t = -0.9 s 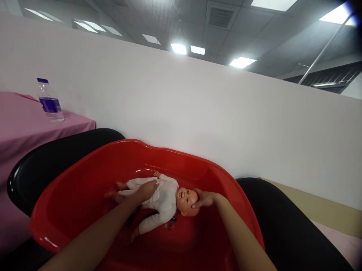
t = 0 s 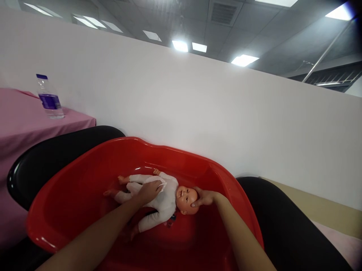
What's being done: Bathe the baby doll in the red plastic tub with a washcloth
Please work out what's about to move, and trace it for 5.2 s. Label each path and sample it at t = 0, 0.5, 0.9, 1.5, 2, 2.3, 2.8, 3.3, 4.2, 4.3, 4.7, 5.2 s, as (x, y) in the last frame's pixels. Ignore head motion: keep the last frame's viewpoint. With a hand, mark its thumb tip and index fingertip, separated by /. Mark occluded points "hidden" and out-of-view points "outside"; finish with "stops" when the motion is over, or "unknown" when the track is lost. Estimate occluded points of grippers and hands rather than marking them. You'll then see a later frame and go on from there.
white washcloth: (152, 184) (150, 181) (148, 179) (147, 176) (141, 180) (147, 183) (132, 180) (147, 184) (142, 181) (141, 181) (146, 185) (131, 181)

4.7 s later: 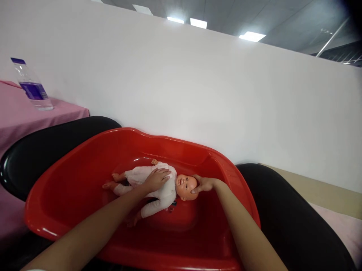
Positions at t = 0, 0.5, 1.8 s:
white washcloth: (146, 174) (131, 171) (133, 171)
left hand: (169, 177)/(172, 173) (149, 167)/(148, 171) (149, 166)/(148, 171)

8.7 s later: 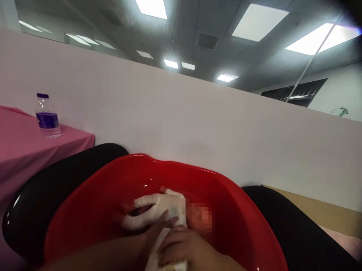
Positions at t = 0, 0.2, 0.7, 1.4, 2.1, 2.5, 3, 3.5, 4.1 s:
baby doll in white: (170, 209) (169, 208) (169, 202) (169, 200) (167, 196) stops
white washcloth: (161, 256) outside (143, 247) (176, 216) (180, 215) (183, 215) (170, 208) (187, 214) (187, 208)
left hand: (177, 243)/(182, 235) (171, 233)/(179, 234) (166, 216)/(173, 214) (166, 209)/(177, 203) (166, 200)/(177, 195) stops
right hand: outside outside outside (181, 228)/(176, 224) unknown

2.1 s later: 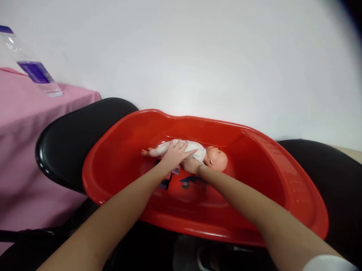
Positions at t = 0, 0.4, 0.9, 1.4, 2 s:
white washcloth: (199, 167) (201, 166) (188, 160) (205, 166) (207, 161)

